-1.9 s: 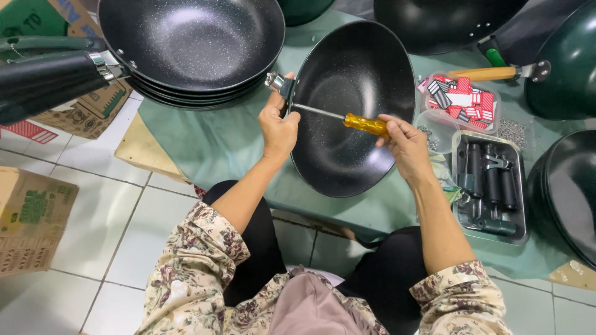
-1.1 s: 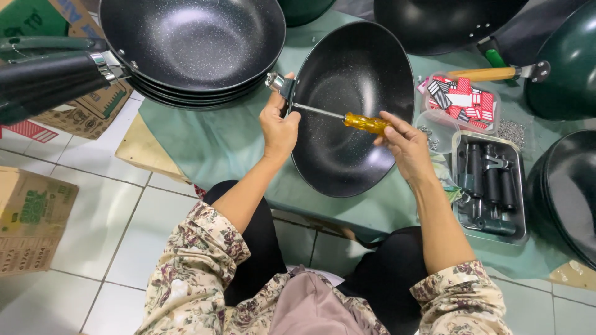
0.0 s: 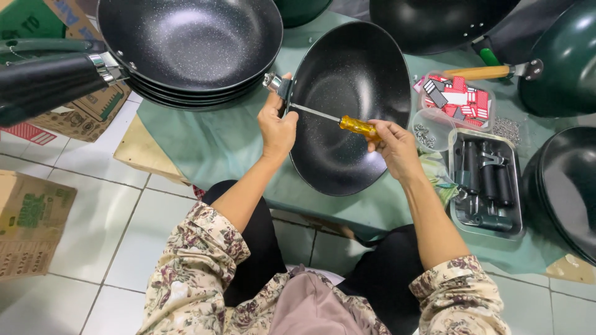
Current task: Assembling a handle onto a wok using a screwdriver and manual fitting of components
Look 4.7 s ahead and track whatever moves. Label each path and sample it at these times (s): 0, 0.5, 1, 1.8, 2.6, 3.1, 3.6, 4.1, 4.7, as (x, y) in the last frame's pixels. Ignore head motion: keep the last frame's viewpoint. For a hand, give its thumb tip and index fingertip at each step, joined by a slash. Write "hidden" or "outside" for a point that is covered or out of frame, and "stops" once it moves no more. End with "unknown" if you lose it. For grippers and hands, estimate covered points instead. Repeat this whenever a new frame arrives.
black speckled wok: (348, 109) (347, 109) (344, 113) (345, 117) (352, 156) (359, 150) (364, 112) (339, 111) (337, 106)
yellow-handled screwdriver: (345, 122) (421, 136) (457, 162) (414, 169) hidden hidden hidden hidden (430, 189)
left hand: (292, 117)/(291, 77) (290, 116)/(289, 77) (293, 122)/(292, 75) (295, 121)/(298, 71) (349, 86)/(380, 79) (335, 89)/(356, 75) (294, 133)/(288, 124) (279, 111)/(273, 103) (301, 127)/(302, 109)
right hand: (379, 121)/(371, 118) (465, 135)/(464, 130) (474, 168)/(481, 163) (401, 198)/(405, 188) (434, 155)/(453, 126) (438, 157)/(438, 147) (432, 139)/(437, 135) (389, 165)/(389, 168) (396, 176)/(390, 170)

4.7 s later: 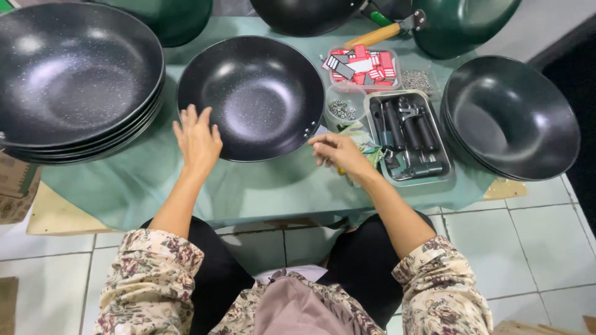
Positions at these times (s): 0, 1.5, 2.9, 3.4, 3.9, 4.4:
black tubular handle grip: (426, 131) (416, 121) (377, 88) (370, 87) (382, 94) (363, 99)
left hand: (215, 129)/(209, 111) (385, 145)/(391, 139) (292, 113)/(291, 109) (294, 115)/(295, 110) (296, 121)/(300, 115) (298, 123)/(300, 115)
right hand: (316, 146)/(311, 142) (400, 137)/(409, 134) (417, 82)/(410, 73) (421, 79)/(417, 67) (415, 85)/(428, 72) (372, 93)/(397, 82)

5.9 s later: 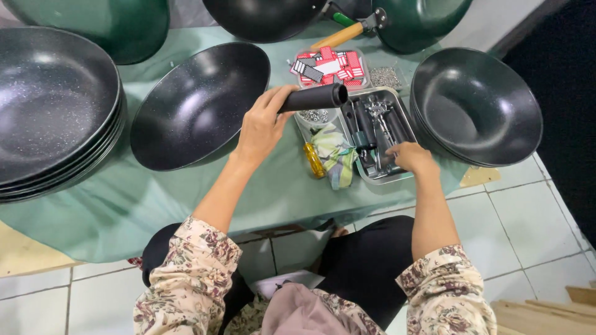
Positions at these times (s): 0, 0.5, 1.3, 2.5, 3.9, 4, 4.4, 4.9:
black speckled wok: (200, 106) (200, 107) (198, 108) (199, 107) (197, 107) (198, 108) (207, 117) (208, 121)
black tubular handle grip: (312, 98) (308, 97) (307, 97) (308, 101) (309, 107) (314, 117) (323, 158) (321, 167)
green end cap with metal rod and ring: hidden hidden (392, 162) hidden (419, 116) stops
left hand: (295, 109)/(297, 86) (291, 108)/(293, 86) (291, 108)/(292, 86) (291, 108)/(292, 88) (292, 112)/(294, 93) (294, 120)/(298, 101) (301, 148)/(312, 142) (300, 153)/(312, 148)
right hand: (403, 161)/(390, 156) (402, 165)/(385, 162) (404, 168)/(396, 155) (375, 155)/(359, 129) (437, 107)/(431, 103) stops

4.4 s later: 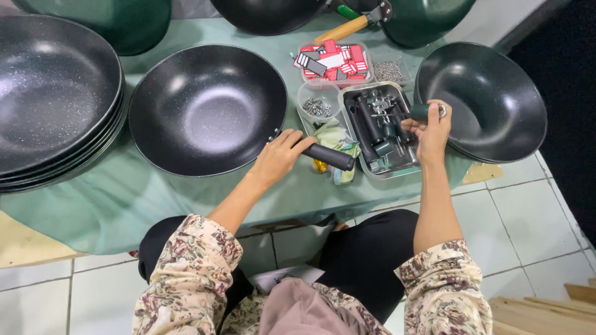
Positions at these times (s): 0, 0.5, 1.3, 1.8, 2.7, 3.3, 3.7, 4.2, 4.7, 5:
black tubular handle grip: (324, 154) (329, 163) (345, 166) stops
green end cap with metal rod and ring: (422, 112) (421, 111) (418, 109) (357, 109) (344, 108) (344, 110) stops
black tubular handle grip: (367, 121) (367, 121) (367, 121) (367, 121) (389, 111) (414, 101) (411, 118) (413, 129) stops
left hand: (302, 144)/(314, 137) (301, 148)/(313, 144) (369, 117)/(366, 115) (361, 92)/(360, 98) (344, 92)/(347, 94) (346, 93)/(346, 95) stops
right hand: (438, 104)/(433, 101) (437, 104)/(435, 101) (435, 104)/(432, 99) (385, 133)/(382, 102) (381, 125)/(387, 108) (407, 112)/(407, 102) (401, 122)/(402, 116) (384, 134)/(386, 125) (391, 113)/(390, 110) (374, 108)/(376, 103)

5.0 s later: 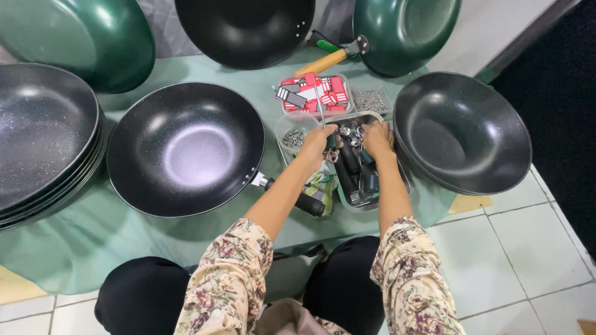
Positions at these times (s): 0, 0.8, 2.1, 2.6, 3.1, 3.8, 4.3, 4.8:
green end cap with metal rod and ring: (331, 140) (333, 154) (329, 150) (279, 116) (322, 142) stops
left hand: (333, 125)/(334, 128) (339, 139)/(337, 142) (337, 140)/(335, 141) (289, 110)/(287, 115) (327, 129)/(327, 131) stops
right hand: (364, 135)/(366, 129) (366, 139)/(360, 129) (359, 133)/(364, 134) (302, 127)/(301, 123) (362, 139)/(365, 137) (365, 138)/(362, 137) (365, 140)/(379, 134) (363, 126)/(357, 123)

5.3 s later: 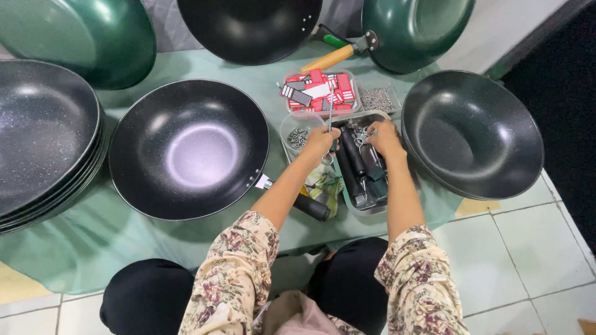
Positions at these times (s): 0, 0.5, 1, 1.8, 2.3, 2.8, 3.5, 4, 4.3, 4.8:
black tubular handle grip: (354, 154) (354, 154) (370, 147) (352, 142) (358, 126) (362, 126) (343, 141) (358, 142) (361, 136) (369, 122)
right hand: (369, 141)/(368, 135) (350, 146)/(361, 138) (368, 152)/(375, 132) (345, 167)/(349, 147) (362, 147)/(367, 120) (363, 146)/(370, 119) (342, 159)/(344, 134) (369, 139)/(367, 130) (363, 145)/(363, 130) (371, 133)/(376, 116)

